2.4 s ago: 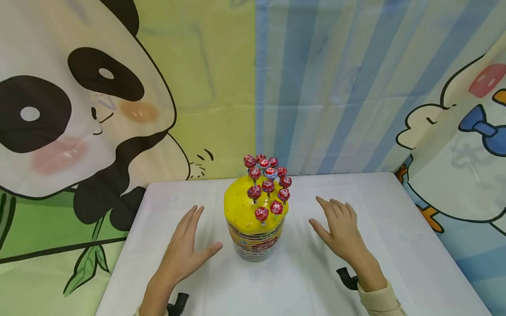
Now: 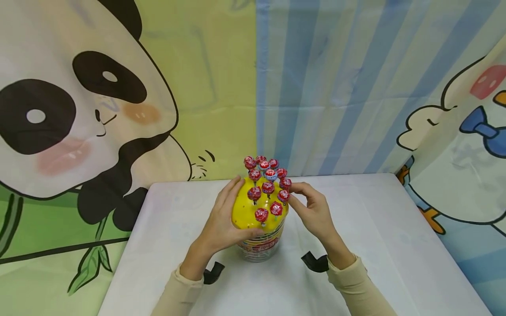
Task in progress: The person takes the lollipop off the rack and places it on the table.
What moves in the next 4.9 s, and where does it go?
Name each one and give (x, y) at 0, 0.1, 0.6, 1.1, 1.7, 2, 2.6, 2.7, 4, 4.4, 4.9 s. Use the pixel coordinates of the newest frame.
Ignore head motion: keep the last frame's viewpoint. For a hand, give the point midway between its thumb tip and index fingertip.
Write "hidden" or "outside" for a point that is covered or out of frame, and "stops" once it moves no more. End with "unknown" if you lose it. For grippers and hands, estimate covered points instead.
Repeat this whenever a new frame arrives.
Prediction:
dark red lollipop with green stick: (285, 184) (286, 184) (288, 183) (300, 177) (312, 177) (309, 181) (301, 190) stops
right hand: (284, 194) (284, 194) (285, 191) (297, 186) (310, 186) (308, 189) (302, 197) (301, 198) (303, 195) (299, 194) (289, 203)

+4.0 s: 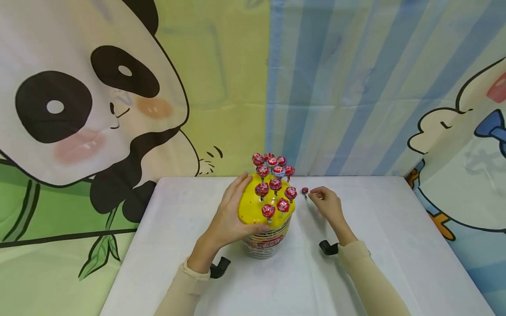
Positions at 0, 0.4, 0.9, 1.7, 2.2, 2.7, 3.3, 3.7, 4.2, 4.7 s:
dark red lollipop with yellow stick: (291, 194) (291, 194) (291, 194) (291, 194) (295, 189) (310, 184) (318, 184) (318, 187) (313, 190) (311, 191)
right hand: (309, 194) (306, 192) (296, 200) (290, 203) (292, 198) (306, 194) (316, 191) (318, 194) (314, 196) (313, 196)

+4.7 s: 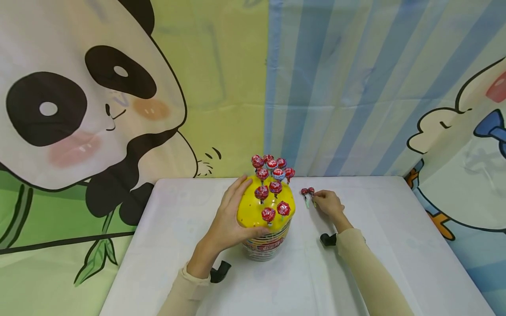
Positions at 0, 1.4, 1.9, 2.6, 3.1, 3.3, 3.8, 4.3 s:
red lollipop with green stick: (283, 210) (283, 210) (283, 210) (283, 210) (285, 205) (290, 199) (311, 185) (322, 180)
right hand: (313, 197) (305, 190) (289, 212) (282, 218) (283, 215) (288, 209) (309, 194) (321, 187)

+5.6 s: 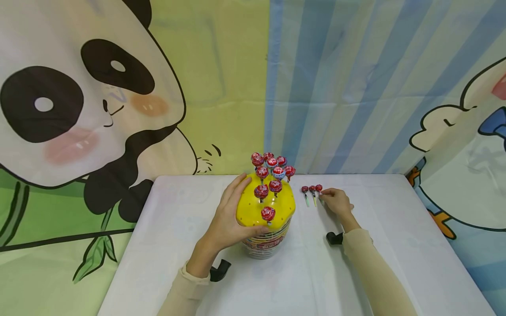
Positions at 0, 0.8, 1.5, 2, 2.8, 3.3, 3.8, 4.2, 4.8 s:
dark red lollipop with green stick: (275, 187) (275, 187) (275, 187) (275, 187) (281, 183) (304, 179) (328, 176) (333, 183) (329, 186)
right hand: (320, 195) (316, 183) (293, 193) (277, 198) (277, 193) (299, 189) (326, 184) (331, 189) (328, 192)

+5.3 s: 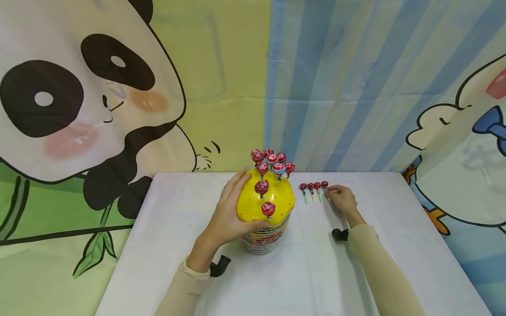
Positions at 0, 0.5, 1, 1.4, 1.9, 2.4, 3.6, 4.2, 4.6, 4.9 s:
bright red lollipop with yellow stick: (289, 168) (289, 168) (289, 168) (289, 168) (289, 168) (290, 169) (297, 163) (321, 166) (332, 173) (335, 177)
right hand: (326, 191) (326, 191) (326, 189) (312, 177) (296, 176) (287, 179) (294, 173) (320, 176) (331, 181) (334, 184)

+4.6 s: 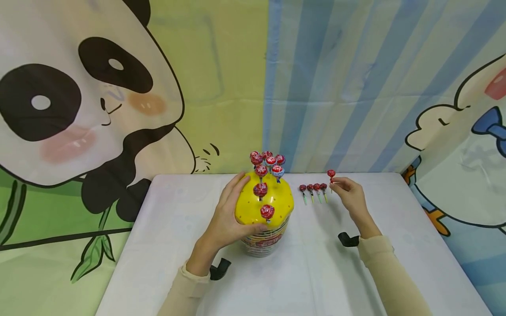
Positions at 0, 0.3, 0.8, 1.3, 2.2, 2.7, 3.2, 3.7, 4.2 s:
bright red lollipop with yellow stick: (331, 175) (334, 179) (333, 184) (330, 187) hidden hidden (330, 189) stops
right hand: (330, 183) (334, 186) (333, 192) (332, 194) (322, 181) (301, 193) (278, 213) (270, 221) (266, 223)

